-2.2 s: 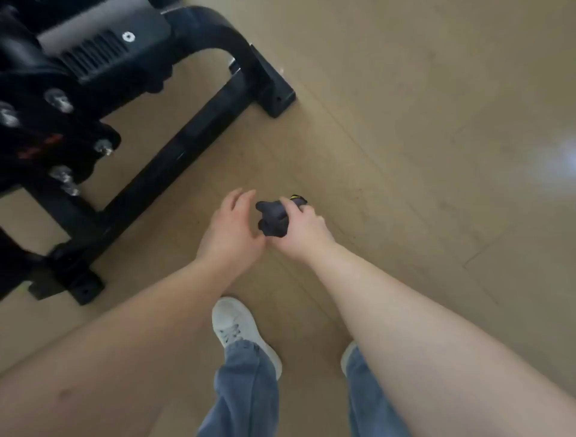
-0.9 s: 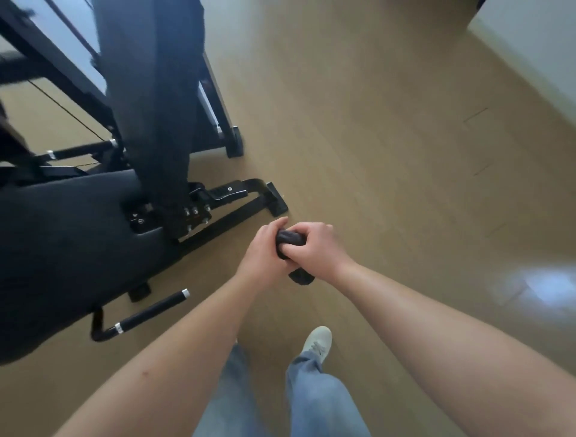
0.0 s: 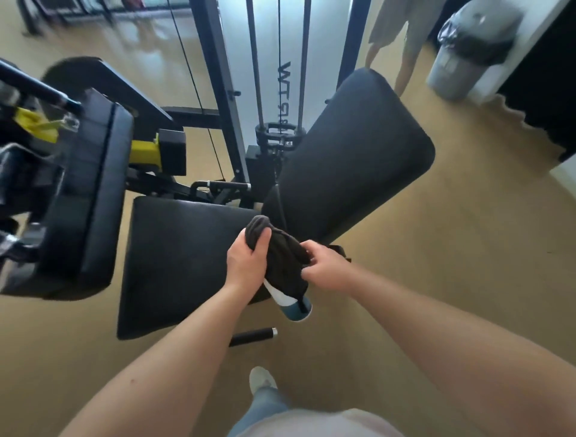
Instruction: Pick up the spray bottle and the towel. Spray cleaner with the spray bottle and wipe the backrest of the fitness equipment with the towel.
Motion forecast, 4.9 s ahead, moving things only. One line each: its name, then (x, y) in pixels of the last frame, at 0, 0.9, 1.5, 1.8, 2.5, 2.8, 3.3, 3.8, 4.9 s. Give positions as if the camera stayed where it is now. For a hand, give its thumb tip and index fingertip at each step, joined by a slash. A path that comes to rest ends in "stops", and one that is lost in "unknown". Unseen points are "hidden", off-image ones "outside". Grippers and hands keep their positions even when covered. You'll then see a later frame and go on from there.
white spray bottle with teal label: (288, 299) (271, 251) (275, 241) (253, 239) (263, 205) (276, 184) (288, 172) (288, 182) (290, 169)
dark gray and yellow towel: (281, 255) (265, 194) (275, 176) (281, 164) (322, 145) (317, 162) (321, 181) (326, 189) (354, 130)
left hand: (266, 227)/(267, 226) (277, 215)/(270, 205) (280, 210)/(273, 206) (272, 210)/(267, 201) (289, 170)/(287, 171) (299, 156)/(303, 146) (329, 135)/(315, 149) (335, 151)/(322, 163) (322, 132)/(321, 136)
right hand: (297, 274)/(291, 250) (276, 187)/(274, 183) (289, 148)/(282, 155) (305, 130)/(298, 139) (320, 154)/(328, 137) (328, 171)/(325, 165) (325, 182)/(325, 178) (326, 191)/(330, 178) (327, 120)/(340, 91)

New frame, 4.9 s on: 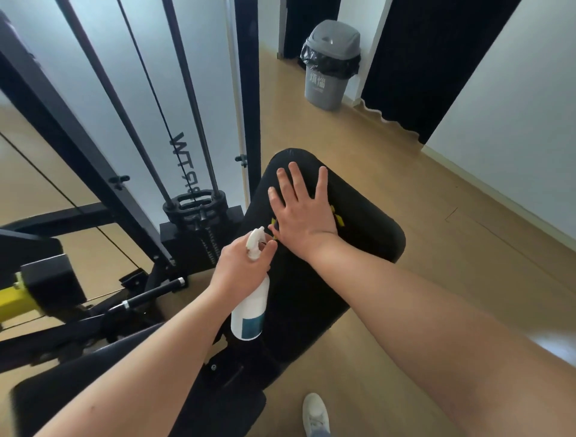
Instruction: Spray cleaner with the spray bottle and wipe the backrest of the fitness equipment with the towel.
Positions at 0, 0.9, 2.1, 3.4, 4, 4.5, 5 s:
white spray bottle with teal label: (251, 299) (278, 314) (269, 328) (250, 337) (233, 308) (252, 328) (261, 379)
dark gray and yellow towel: (304, 222) (339, 251) (313, 280) (309, 259) (253, 199) (310, 238) (357, 305)
left hand: (272, 240)/(271, 243) (303, 262)/(300, 262) (278, 275)/(284, 267) (262, 286)/(267, 277) (239, 260)/(244, 252) (266, 278)/(272, 270) (286, 312)/(284, 327)
right hand: (269, 219)/(271, 181) (351, 267)/(347, 241) (308, 276)/(303, 256) (315, 255)/(308, 245) (245, 205)/(236, 184) (301, 262)/(298, 233) (366, 328)/(363, 315)

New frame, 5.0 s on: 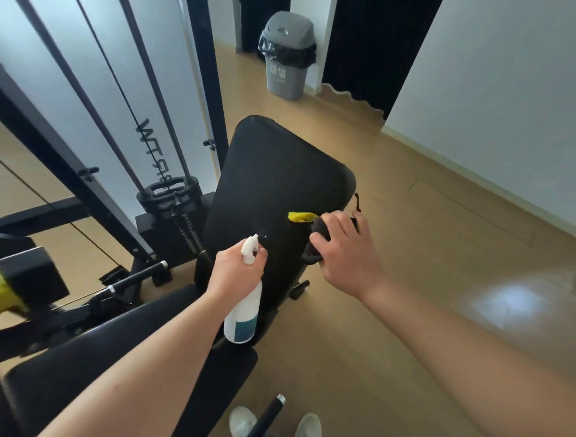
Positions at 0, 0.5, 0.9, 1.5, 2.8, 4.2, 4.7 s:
white spray bottle with teal label: (244, 303) (248, 338) (225, 312) (206, 287) (232, 281) (213, 342) (217, 346)
dark gray and yellow towel: (319, 234) (317, 231) (289, 217) (275, 222) (284, 229) (230, 215) (252, 247)
left hand: (260, 247)/(259, 260) (255, 276)/(253, 294) (238, 248)/(234, 270) (226, 231)/(222, 249) (233, 233)/(235, 240) (236, 291)/(228, 299) (235, 291)/(227, 297)
right hand: (328, 252)/(325, 241) (323, 251)/(323, 233) (297, 236)/(294, 217) (275, 235)/(270, 209) (276, 249)/(272, 211) (226, 221)/(215, 197) (246, 265)/(240, 234)

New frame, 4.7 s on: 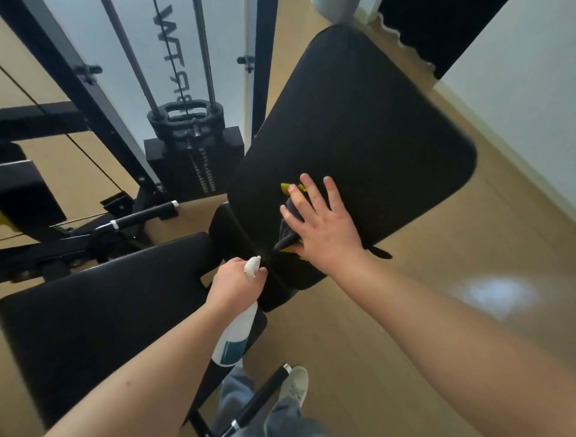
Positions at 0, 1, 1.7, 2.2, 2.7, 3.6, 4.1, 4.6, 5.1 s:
white spray bottle with teal label: (238, 324) (211, 294) (206, 295) (231, 297) (252, 297) (220, 268) (237, 273) (260, 269) (217, 291)
dark gray and yellow towel: (296, 219) (253, 221) (227, 196) (264, 272) (342, 145) (230, 188) (258, 177) (336, 108) (253, 250)
left hand: (264, 264)/(252, 269) (223, 235)/(224, 241) (214, 237)/(218, 244) (240, 238)/(240, 239) (265, 235)/(266, 237) (225, 218)/(228, 216) (244, 216)/(249, 214) (262, 212)/(268, 209) (229, 241)/(232, 235)
right hand: (285, 240)/(282, 199) (260, 244)/(240, 213) (229, 195)/(216, 175) (282, 292)/(263, 273) (341, 161)/(345, 110) (233, 212)/(219, 182) (264, 189)/(249, 163) (338, 140)/(342, 87) (261, 269)/(246, 240)

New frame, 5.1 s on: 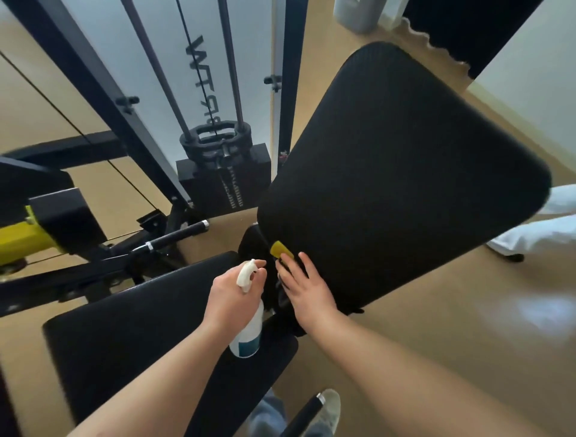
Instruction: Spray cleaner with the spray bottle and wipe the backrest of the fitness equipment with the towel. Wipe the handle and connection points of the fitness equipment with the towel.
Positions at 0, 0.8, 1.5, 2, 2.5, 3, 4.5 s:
white spray bottle with teal label: (249, 322) (323, 312) (276, 333) (324, 325) (308, 316) (254, 326) (271, 329)
dark gray and yellow towel: (284, 275) (473, 179) (306, 305) (438, 206) (426, 129) (275, 251) (265, 282)
left hand: (260, 268)/(263, 261) (331, 250)/(334, 245) (289, 276)/(292, 271) (342, 262)/(347, 262) (321, 252)/(325, 259) (257, 266)/(263, 273) (271, 289)/(267, 263)
right hand: (293, 295)/(277, 264) (475, 211)/(495, 148) (322, 324)/(300, 295) (460, 235)/(454, 185) (403, 150)/(417, 90) (275, 278)/(263, 255) (262, 292)/(275, 265)

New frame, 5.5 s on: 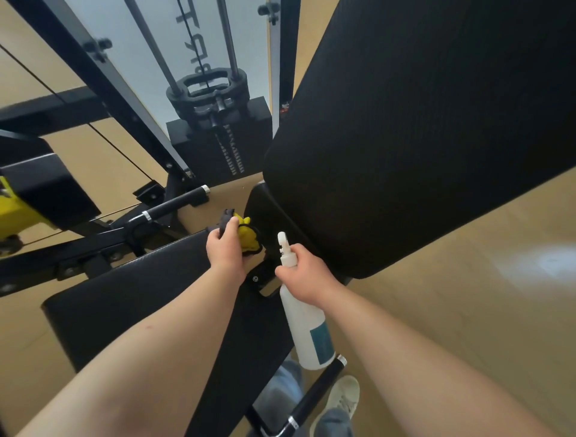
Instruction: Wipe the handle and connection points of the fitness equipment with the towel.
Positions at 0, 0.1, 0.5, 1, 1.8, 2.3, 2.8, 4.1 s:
white spray bottle with teal label: (303, 313) (314, 319) (357, 370) (345, 374) (304, 313) (309, 312) (335, 324) (398, 387)
dark gray and yellow towel: (241, 233) (249, 238) (285, 274) (267, 313) (252, 256) (265, 199) (288, 250) (325, 273)
left hand: (236, 220)/(232, 224) (242, 222)/(243, 229) (267, 252)/(254, 255) (241, 297)/(236, 300) (233, 243)/(244, 239) (270, 196)/(258, 183) (315, 265)/(299, 249) (344, 291)/(331, 269)
right hand: (278, 267)/(281, 261) (291, 272)/(296, 271) (328, 318)/(332, 312) (308, 329)/(316, 319) (280, 274)/(289, 272) (284, 272)/(292, 269) (304, 280)/(304, 266) (370, 335)/(373, 323)

